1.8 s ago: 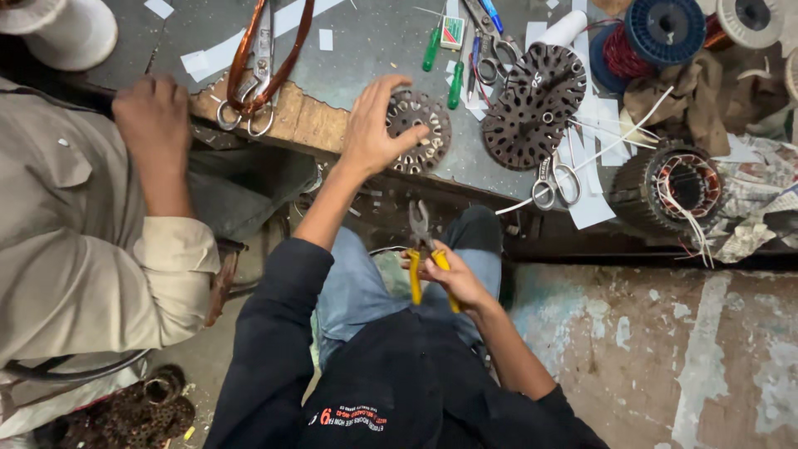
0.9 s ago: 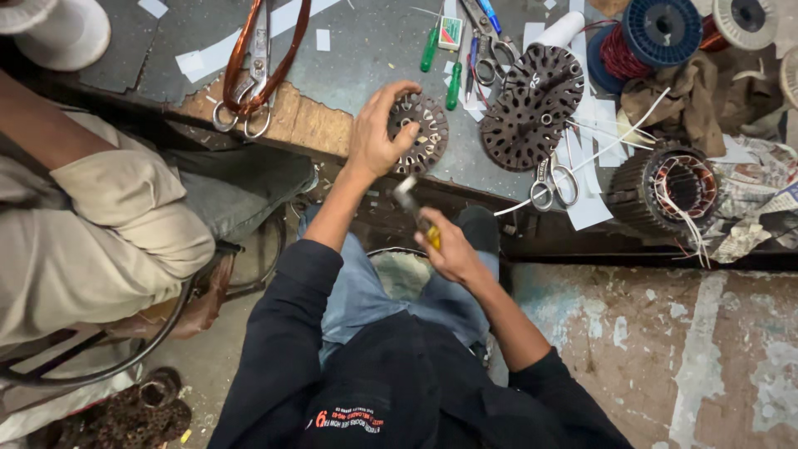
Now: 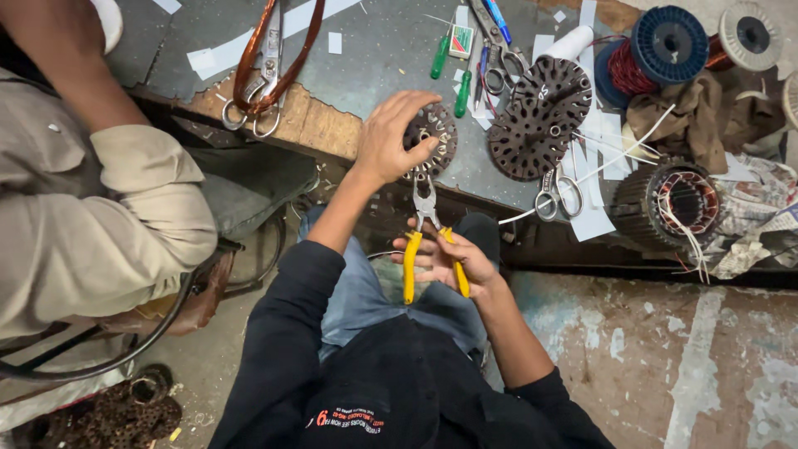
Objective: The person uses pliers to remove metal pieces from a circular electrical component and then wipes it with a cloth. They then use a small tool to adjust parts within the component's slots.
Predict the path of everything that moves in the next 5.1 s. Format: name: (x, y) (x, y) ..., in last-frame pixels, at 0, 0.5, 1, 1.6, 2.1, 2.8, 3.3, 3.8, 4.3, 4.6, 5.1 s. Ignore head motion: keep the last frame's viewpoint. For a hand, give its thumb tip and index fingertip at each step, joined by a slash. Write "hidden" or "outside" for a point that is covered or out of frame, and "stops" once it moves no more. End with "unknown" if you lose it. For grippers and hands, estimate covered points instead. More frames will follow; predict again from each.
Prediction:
yellow-handled pliers: (428, 229) (425, 236) (432, 259) (441, 271) (434, 259) (435, 225) (428, 239) (428, 241) (427, 221) (429, 225) (417, 244)
left hand: (436, 141)/(434, 99) (436, 135)/(429, 104) (429, 129)/(436, 90) (427, 110)/(405, 86) (415, 120)/(422, 63) (421, 125)/(424, 68) (422, 115)/(422, 64) (420, 112)/(426, 67) (432, 129)/(433, 72) (430, 131)/(430, 73) (431, 121)/(425, 73)
right hand: (441, 237)/(411, 223) (415, 244)/(417, 227) (417, 266)/(417, 258) (433, 273)/(431, 263) (433, 270)/(425, 253) (436, 229)/(417, 218) (417, 260)/(415, 243) (435, 254)/(417, 234) (440, 224)/(410, 213) (430, 228)/(413, 222) (414, 266)/(408, 247)

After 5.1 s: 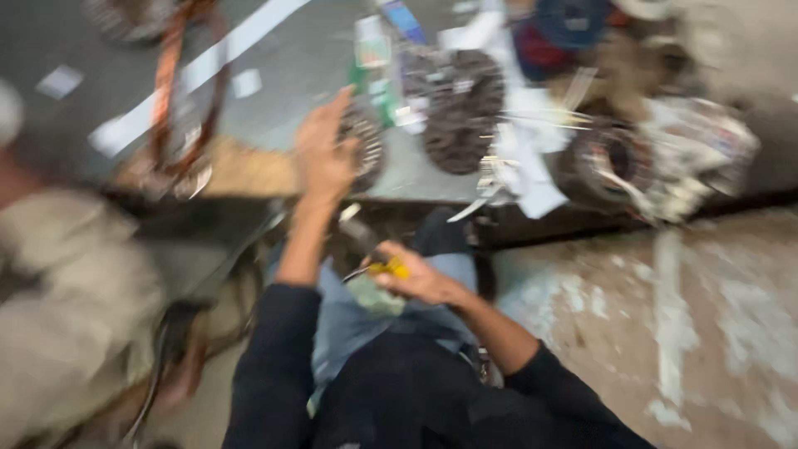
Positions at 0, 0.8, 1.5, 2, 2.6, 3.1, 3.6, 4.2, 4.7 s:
yellow-handled pliers: (378, 256) (401, 263) (365, 243) (368, 257) (400, 278) (370, 243) (360, 237) (363, 240) (369, 235)
left hand: (358, 135)/(342, 88) (314, 122)/(330, 86) (334, 136)/(333, 94) (339, 132)/(336, 94) (330, 128)/(329, 88) (323, 127)/(318, 93) (329, 128)/(321, 93) (331, 128)/(325, 97) (324, 123)/(323, 98)
right hand: (379, 279)/(371, 260) (402, 272)/(391, 256) (373, 249)/(348, 236) (369, 269)/(353, 252) (399, 285)/(388, 269) (381, 253)/(354, 232) (371, 242)/(343, 229) (365, 247)/(350, 236) (364, 248)/(360, 233)

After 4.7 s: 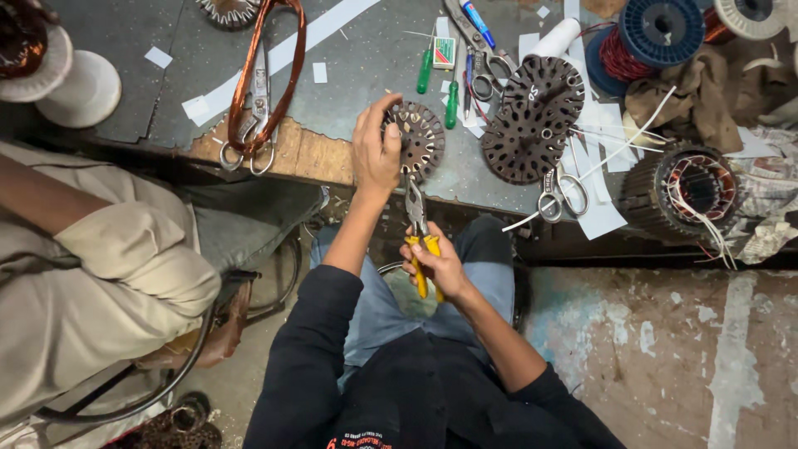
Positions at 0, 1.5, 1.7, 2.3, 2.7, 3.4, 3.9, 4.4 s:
yellow-handled pliers: (420, 237) (426, 226) (424, 222) (423, 271) (429, 249) (422, 226) (422, 263) (424, 238)
right hand: (414, 249)/(411, 234) (435, 232)/(407, 218) (432, 230)/(408, 219) (419, 282)/(415, 267) (437, 264)/(418, 241) (423, 229)/(405, 218) (416, 278)/(413, 259) (434, 249)/(410, 228)

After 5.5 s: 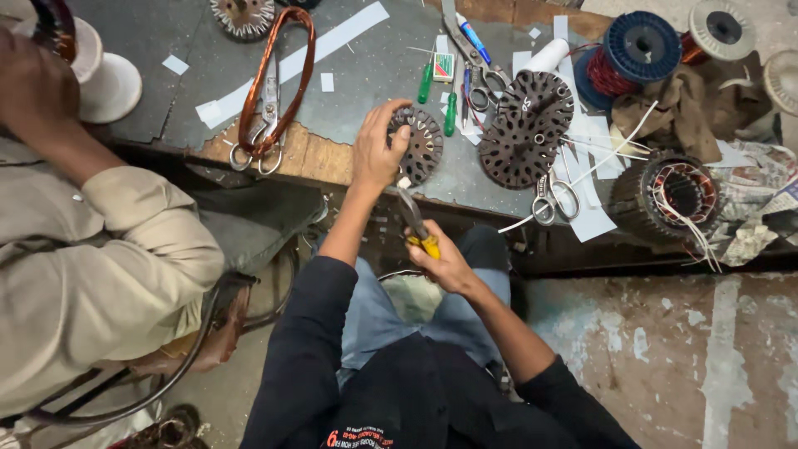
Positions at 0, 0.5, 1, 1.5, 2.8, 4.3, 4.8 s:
yellow-handled pliers: (420, 232) (436, 273) (412, 223) (414, 227) (408, 219) (421, 237) (416, 217)
left hand: (409, 128)/(405, 105) (419, 136)/(412, 102) (406, 125)/(405, 102) (406, 124)/(406, 103) (408, 122)/(400, 98) stops
right hand: (411, 255)/(409, 238) (436, 283)/(428, 268) (419, 226)/(394, 216) (405, 242)/(408, 223) (416, 221)/(391, 212) (426, 247)/(405, 231) (415, 220)/(400, 213)

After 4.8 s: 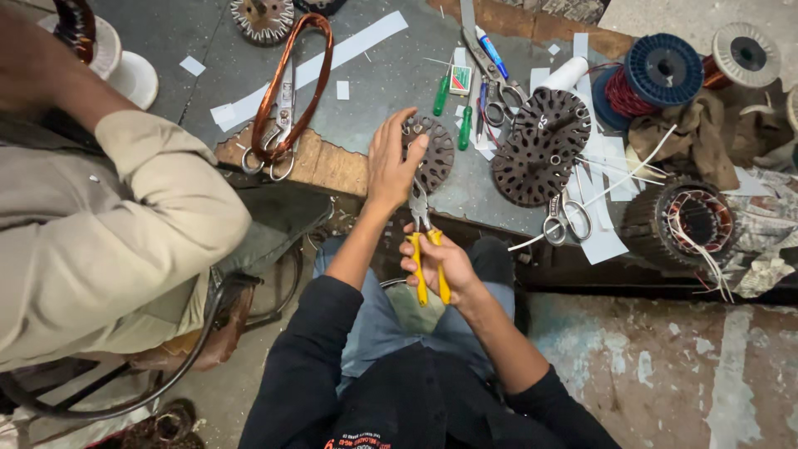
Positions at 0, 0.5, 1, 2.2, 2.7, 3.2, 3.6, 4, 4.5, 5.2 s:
yellow-handled pliers: (424, 233) (423, 251) (433, 273) (416, 253) (432, 269) (421, 235) (417, 230) (436, 280) (426, 236) (434, 290)
right hand: (423, 237)/(408, 229) (417, 270)/(419, 253) (436, 286)/(422, 269) (413, 269)/(415, 248) (434, 283)/(421, 262) (428, 241)/(405, 231) (409, 245)/(416, 226) (429, 293)/(428, 277) (435, 246)/(410, 226) (425, 295)/(421, 282)

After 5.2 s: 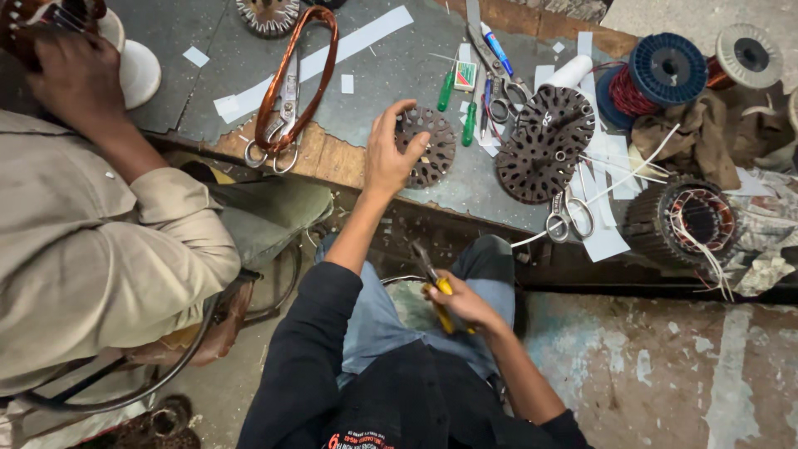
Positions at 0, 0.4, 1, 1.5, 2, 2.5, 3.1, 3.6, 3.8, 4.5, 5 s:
yellow-handled pliers: (436, 284) (422, 224) (419, 231) (440, 287) (423, 232) (425, 229) (423, 226) (437, 246) (443, 281) (434, 246) (420, 224)
right hand: (427, 290)/(423, 277) (431, 231)/(405, 216) (413, 240)/(409, 228) (432, 293)/(431, 280) (430, 239)/(405, 224) (432, 232)/(408, 218) (425, 224)/(410, 218) (429, 267)/(427, 251) (437, 284)/(434, 275) (437, 254)/(419, 237) (426, 229)/(403, 217)

